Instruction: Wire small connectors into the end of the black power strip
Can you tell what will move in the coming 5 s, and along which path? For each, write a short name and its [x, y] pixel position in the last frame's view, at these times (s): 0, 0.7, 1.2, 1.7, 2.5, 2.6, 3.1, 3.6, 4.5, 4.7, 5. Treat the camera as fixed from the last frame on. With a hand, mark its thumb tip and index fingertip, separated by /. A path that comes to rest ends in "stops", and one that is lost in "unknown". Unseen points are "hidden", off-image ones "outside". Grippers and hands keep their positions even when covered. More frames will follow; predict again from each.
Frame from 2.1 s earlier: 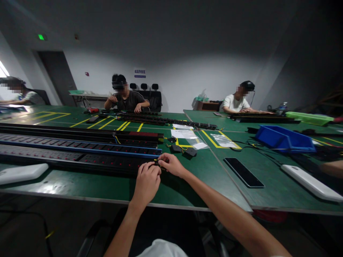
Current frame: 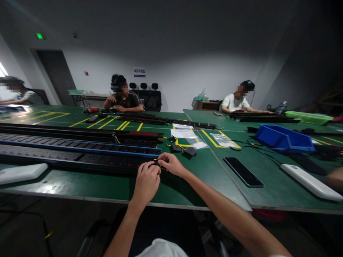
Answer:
right hand: [159, 162]/[158, 161] [159, 161]/[158, 161] [159, 161]/[158, 161] [159, 161]/[158, 161] [159, 161]/[158, 161] [159, 161]/[158, 161] [159, 161]/[158, 160] [157, 162]/[159, 161] [157, 161]/[162, 163] stops

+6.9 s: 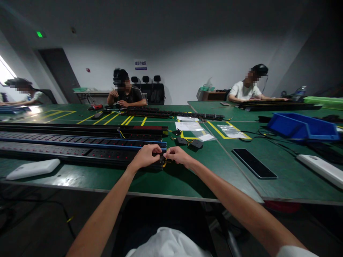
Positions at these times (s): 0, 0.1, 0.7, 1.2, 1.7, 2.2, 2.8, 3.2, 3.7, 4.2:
right hand: [162, 155]/[168, 157] [163, 155]/[168, 157] [164, 157]/[167, 159] [165, 155]/[167, 157] [164, 157]/[167, 159] [165, 156]/[167, 159] [165, 156]/[167, 159] [164, 157]/[166, 159] [165, 156]/[168, 160] [169, 163]/[170, 166]

